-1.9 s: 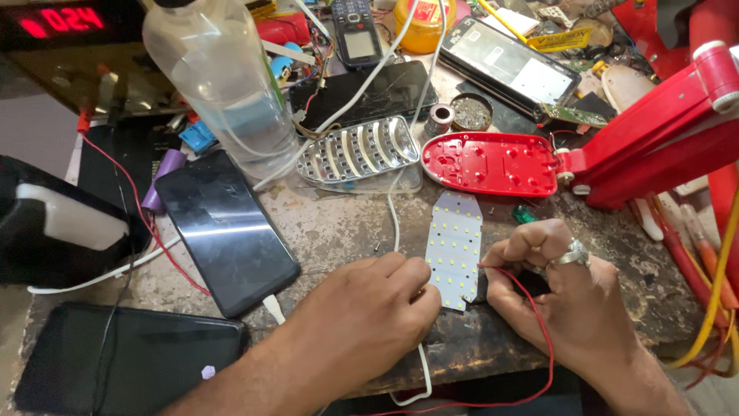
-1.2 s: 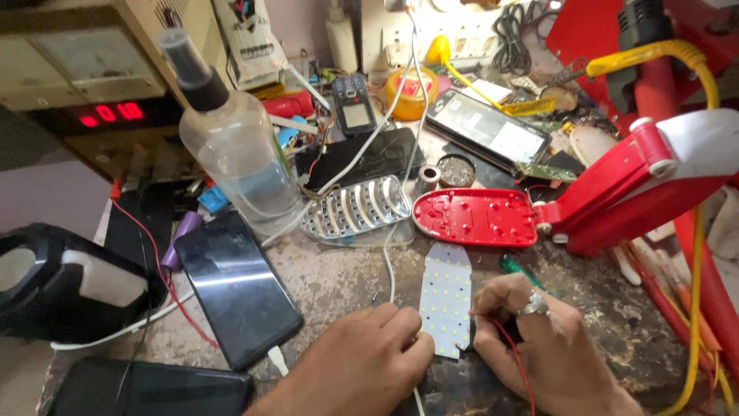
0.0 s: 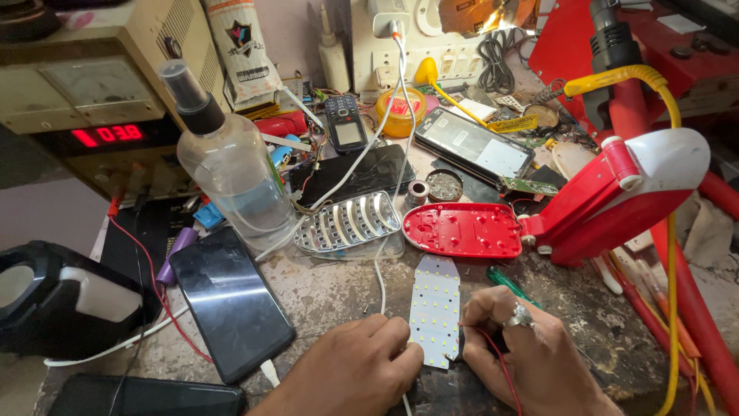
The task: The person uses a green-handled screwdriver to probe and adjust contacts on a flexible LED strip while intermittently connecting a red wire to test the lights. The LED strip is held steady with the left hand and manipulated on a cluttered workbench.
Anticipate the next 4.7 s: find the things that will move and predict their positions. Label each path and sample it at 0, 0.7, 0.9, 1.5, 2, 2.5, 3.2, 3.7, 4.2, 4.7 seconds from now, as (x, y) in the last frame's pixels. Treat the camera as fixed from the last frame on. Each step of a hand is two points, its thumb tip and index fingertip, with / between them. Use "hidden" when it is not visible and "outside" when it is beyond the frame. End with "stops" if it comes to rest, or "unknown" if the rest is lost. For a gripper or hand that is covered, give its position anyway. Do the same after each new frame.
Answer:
green-handled screwdriver: (506, 282) (506, 282) (506, 282) (506, 282) (527, 311) (574, 310) (544, 298) (558, 305) (554, 310) (547, 308)
red test wire: (506, 370) (538, 386) (559, 388) (539, 409) (382, 373) (422, 376) (427, 386) (456, 389) (463, 400) (465, 402)
left hand: (401, 383)/(393, 366) (388, 364)/(407, 348) (385, 337)/(410, 300) (461, 357)/(468, 327) (427, 289)/(420, 292) (400, 310)/(406, 323) (436, 294)/(402, 332) (444, 343)/(439, 318) (447, 387)/(431, 305) (448, 387)/(431, 308)
right hand: (467, 336)/(477, 306) (481, 323)/(492, 310) (500, 314)/(508, 304) (478, 351)/(485, 330) (557, 346)/(566, 325) (522, 331)/(529, 313) (499, 324)/(504, 310) (500, 315)/(517, 309) (499, 324)/(515, 320) (493, 325)/(514, 322)

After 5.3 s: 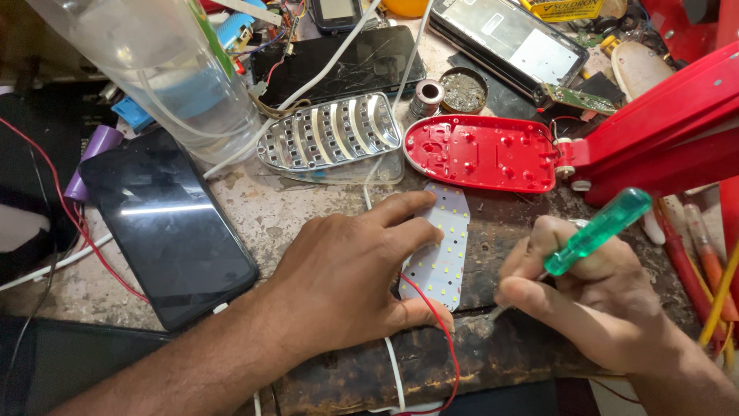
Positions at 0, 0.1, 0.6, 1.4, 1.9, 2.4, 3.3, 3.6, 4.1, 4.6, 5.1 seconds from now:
green-handled screwdriver: (574, 251) (578, 248) (583, 262) (588, 256) (580, 259) (575, 265) (585, 255) (583, 257) (576, 261) (582, 273) (581, 262)
left hand: (440, 328)/(422, 239) (438, 333)/(423, 239) (434, 329)/(424, 238) (429, 314)/(429, 243) (431, 316)/(426, 242) stops
right hand: (502, 288)/(517, 283) (507, 286)/(525, 277) (505, 278)/(523, 269) (508, 264)/(531, 260) (499, 264)/(524, 262) (491, 260)/(522, 262) (505, 258)/(528, 257) (502, 258)/(530, 257) (492, 257)/(524, 265) (497, 256)/(524, 267) (494, 253)/(525, 260)

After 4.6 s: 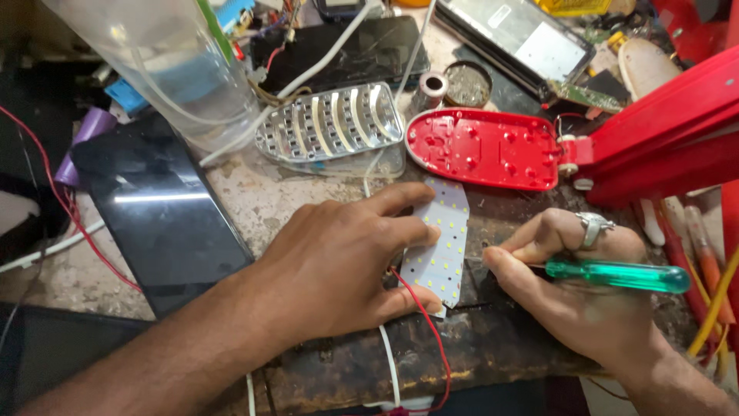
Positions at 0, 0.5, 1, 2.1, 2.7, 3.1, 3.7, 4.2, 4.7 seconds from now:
green-handled screwdriver: (580, 272) (579, 261) (576, 266) (574, 259) (574, 257) (568, 257) (553, 265) (581, 247) (579, 252)
right hand: (495, 253)/(521, 265) (492, 250)/(523, 258) (488, 249)/(523, 263) (487, 248)/(522, 261) (488, 248)/(514, 260) (478, 252)/(516, 261) (475, 249)/(509, 261) (495, 245)/(516, 250) (491, 249)/(515, 253)

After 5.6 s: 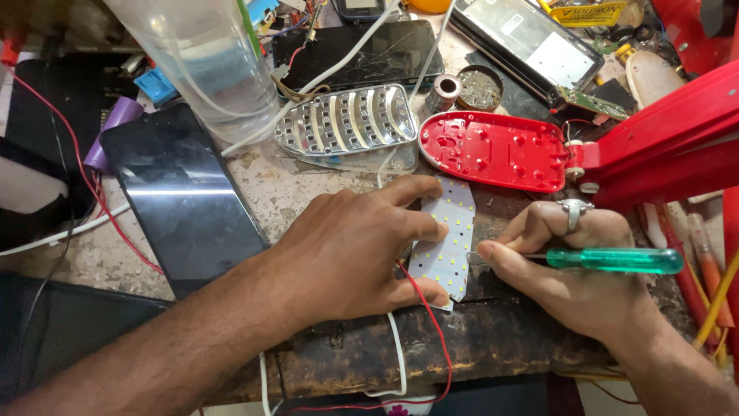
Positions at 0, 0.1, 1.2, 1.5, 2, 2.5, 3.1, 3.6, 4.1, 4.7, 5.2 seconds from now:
green-handled screwdriver: (580, 259) (579, 258) (584, 260) (580, 263) (588, 264) (580, 263) (574, 273) (586, 271) (579, 282) (583, 292) (587, 280)
red test wire: (443, 336) (443, 336) (443, 332) (443, 335) (442, 331) (444, 333) (443, 334) (218, 415) stops
right hand: (489, 251)/(518, 259) (489, 251)/(517, 259) (495, 250)/(519, 259) (489, 252)/(518, 260) (495, 248)/(522, 260) (491, 250)/(517, 259) (483, 251)/(510, 261) (488, 260)/(520, 271) (484, 272)/(515, 282) (485, 272)/(513, 281) (490, 267)/(522, 279)

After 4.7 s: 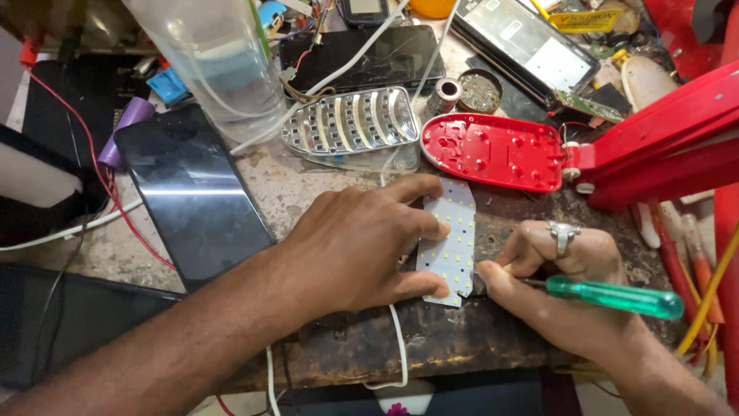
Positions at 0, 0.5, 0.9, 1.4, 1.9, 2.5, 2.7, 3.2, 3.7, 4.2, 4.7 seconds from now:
green-handled screwdriver: (580, 290) (584, 279) (582, 281) (585, 283) (580, 285) (620, 254) (596, 217) (558, 242) stops
red test wire: (224, 406) (224, 406) (224, 406) (224, 406) (224, 406) (224, 406) (224, 406) (224, 406) (224, 406) (224, 406) (475, 378)
left hand: (435, 301)/(439, 235) (435, 301)/(438, 234) (437, 300)/(440, 234) (430, 300)/(434, 235) (433, 298)/(434, 237) (433, 293)/(437, 229) (434, 292)/(436, 228) (463, 218)/(458, 178) (401, 180)/(423, 169) (392, 183)/(411, 184) (443, 359)/(474, 291)
right hand: (484, 271)/(512, 280) (489, 267)/(520, 278) (484, 270)/(513, 279) (488, 266)/(519, 278) (483, 271)/(511, 280) (517, 253)/(535, 254) (560, 274)/(570, 254) (529, 298)/(558, 270) outside/(339, 393) outside/(372, 392) (470, 411)/(470, 382)

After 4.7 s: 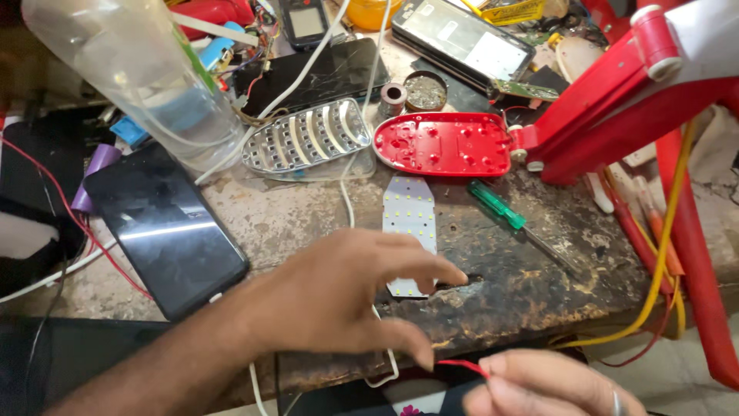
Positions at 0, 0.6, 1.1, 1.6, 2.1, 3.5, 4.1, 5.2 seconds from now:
green-handled screwdriver: (517, 223) (519, 225) (544, 198) (514, 174) (495, 160) (501, 169) (497, 162) (494, 163)
red test wire: (460, 364) (379, 305) (409, 319) (417, 319) stops
white LED board: (410, 225) (410, 225) (415, 239) stops
left hand: (428, 351)/(451, 280) (406, 213)/(412, 236) (428, 279)/(415, 220) stops
right hand: (465, 399)/(459, 370) (553, 250)/(565, 243) (492, 236)/(490, 229) (476, 216)/(474, 216) (464, 209)/(468, 214) (463, 213)/(466, 212) stops

